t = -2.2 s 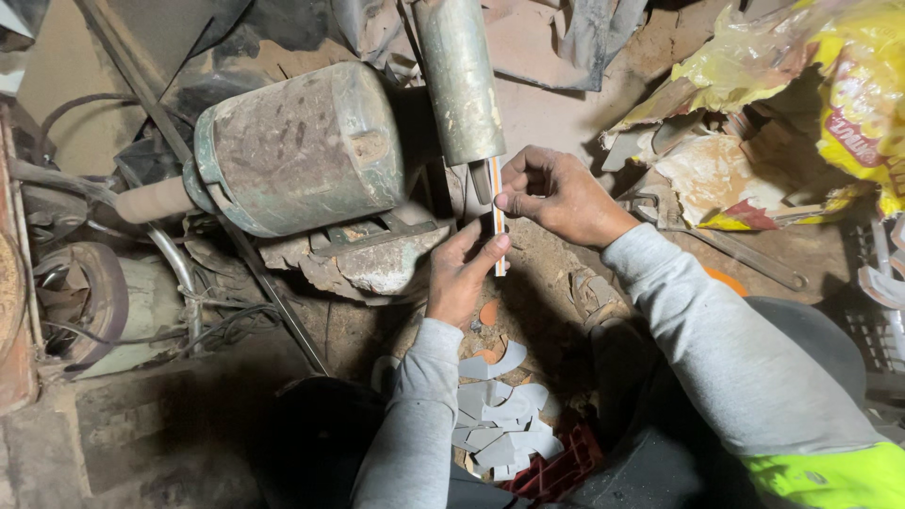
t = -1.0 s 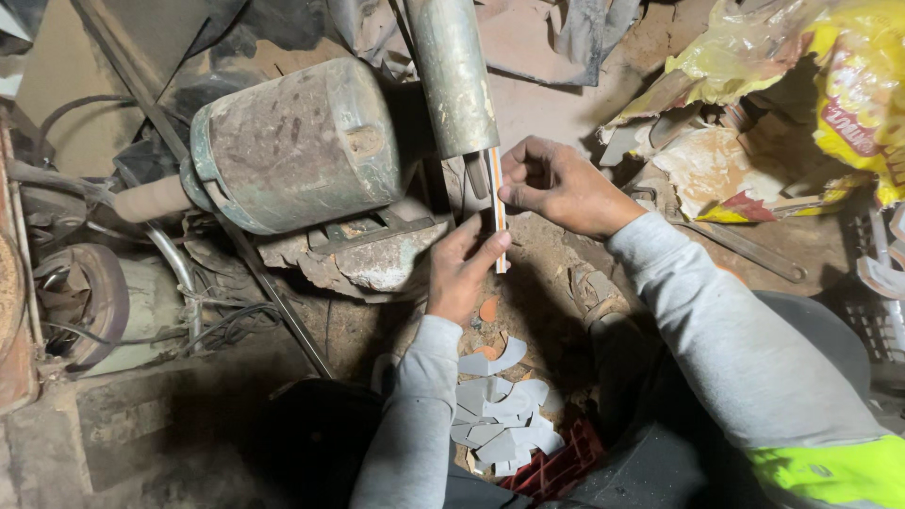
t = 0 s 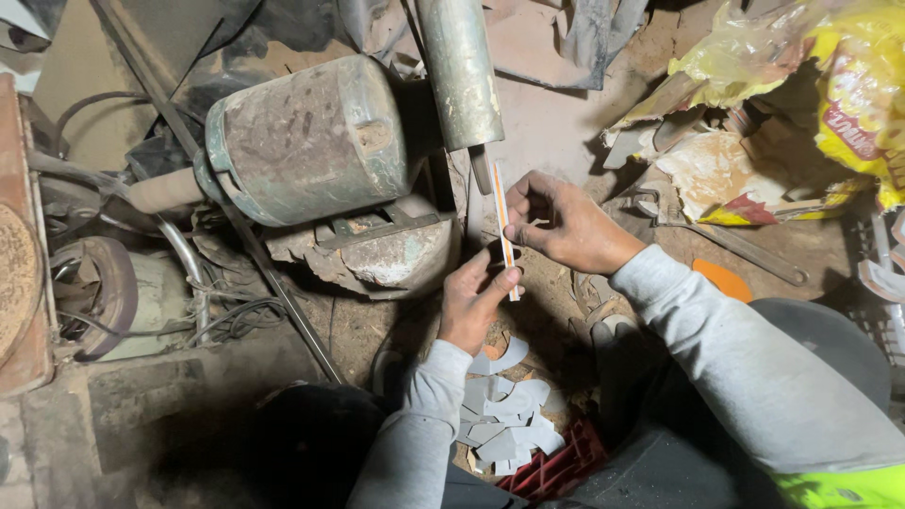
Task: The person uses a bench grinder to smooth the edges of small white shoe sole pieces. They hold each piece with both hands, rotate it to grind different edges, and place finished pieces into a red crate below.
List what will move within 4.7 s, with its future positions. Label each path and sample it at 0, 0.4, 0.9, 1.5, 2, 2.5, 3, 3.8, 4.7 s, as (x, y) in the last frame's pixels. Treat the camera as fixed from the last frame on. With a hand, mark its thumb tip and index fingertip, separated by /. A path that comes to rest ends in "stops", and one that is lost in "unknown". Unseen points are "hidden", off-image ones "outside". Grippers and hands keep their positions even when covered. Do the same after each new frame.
curved white, grey and orange layered sole piece: (505, 230) (520, 225) (500, 209) (506, 204) (521, 232) (501, 210) (525, 232) (508, 203) (525, 202)
left hand: (514, 273)/(515, 248) (516, 278)/(490, 234) (514, 258)/(504, 222) (514, 260)/(491, 220) (514, 279)/(495, 237) (517, 265)/(507, 227) (511, 281)/(492, 239) (516, 235)/(504, 206) (522, 254)/(499, 215)
right hand: (508, 234)/(511, 215) (533, 243)/(519, 205) (507, 213)/(509, 195) (519, 221)/(516, 196) (532, 248)/(516, 209) (510, 213)/(510, 206) (544, 243)/(529, 225) (513, 194)/(507, 179) (539, 201)/(532, 193)

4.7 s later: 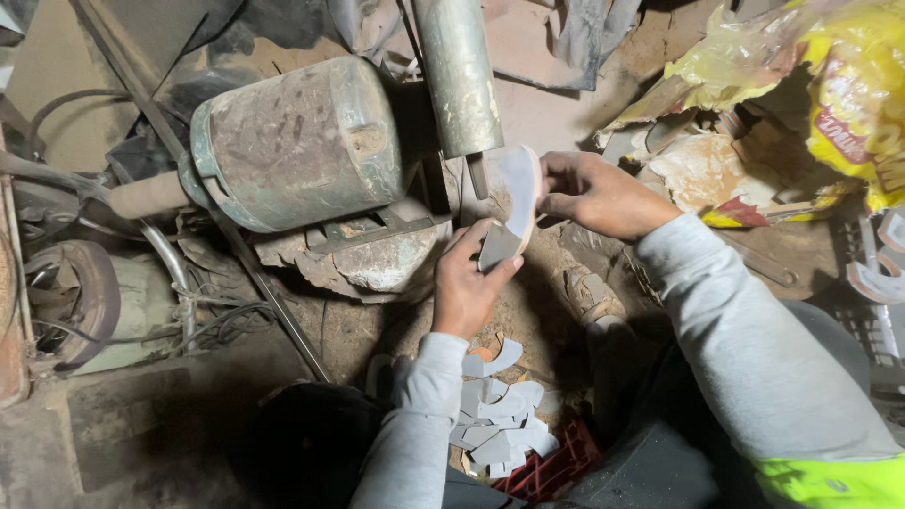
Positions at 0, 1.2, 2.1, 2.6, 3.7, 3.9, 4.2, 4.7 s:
curved white, grey and orange layered sole piece: (519, 205) (500, 202) (500, 203) (501, 216) (498, 216) (500, 249) (511, 225) (499, 210)
left hand: (517, 258)/(493, 218) (512, 236)/(508, 200) (512, 237)/(504, 197) (515, 267)/(498, 219) (509, 261)/(511, 232) (515, 290)/(510, 260) (526, 285)/(511, 243) (512, 252)/(509, 216)
right hand: (533, 204)/(527, 196) (506, 187)/(504, 167) (508, 187)/(511, 169) (506, 218)/(505, 199) (509, 211)/(506, 199) (508, 243)/(506, 221) (524, 230)/(516, 212) (501, 201)/(503, 191)

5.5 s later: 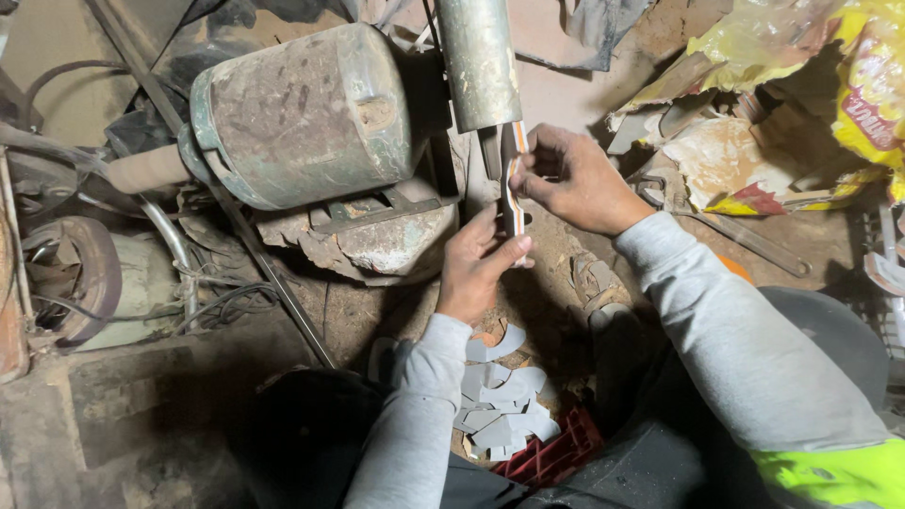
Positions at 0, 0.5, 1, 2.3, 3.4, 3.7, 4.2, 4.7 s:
curved white, grey and orange layered sole piece: (511, 184) (508, 192) (512, 201) (512, 219) (515, 173) (510, 181) (525, 181) (510, 178)
left hand: (527, 241)/(517, 200) (523, 238)/(520, 207) (527, 257)/(516, 219) (529, 268)/(521, 237) (527, 228)/(518, 184) (520, 217)/(520, 185) (531, 247)/(495, 200) (523, 221)/(519, 183)
right hand: (518, 183)/(522, 170) (509, 183)/(514, 175) (520, 198)/(518, 182) (513, 210)/(513, 187) (521, 183)/(521, 162) (518, 173)/(511, 149) (531, 204)/(525, 186) (517, 169)/(520, 154)

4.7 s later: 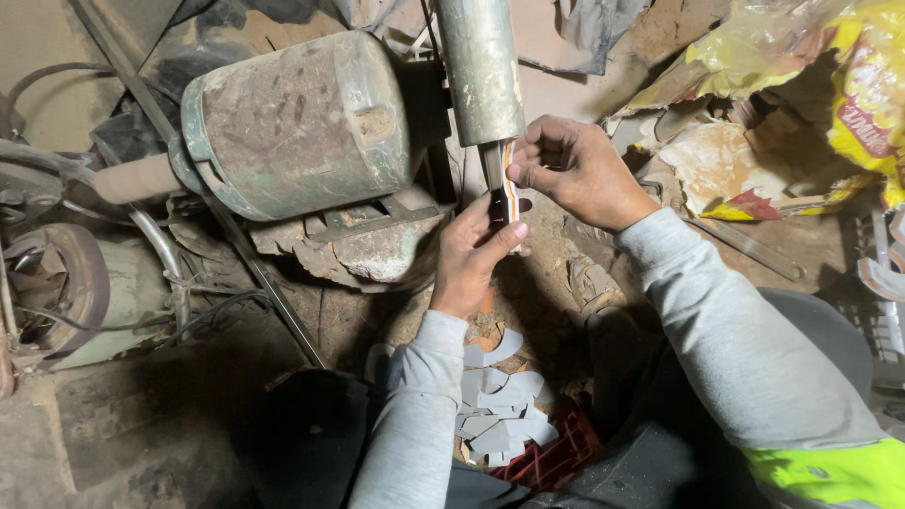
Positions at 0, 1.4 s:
curved white, grey and orange layered sole piece: (508, 184) (505, 210)
left hand: (521, 228)/(517, 188) (519, 257)/(518, 224)
right hand: (515, 175)/(518, 160) (512, 210)/(511, 198)

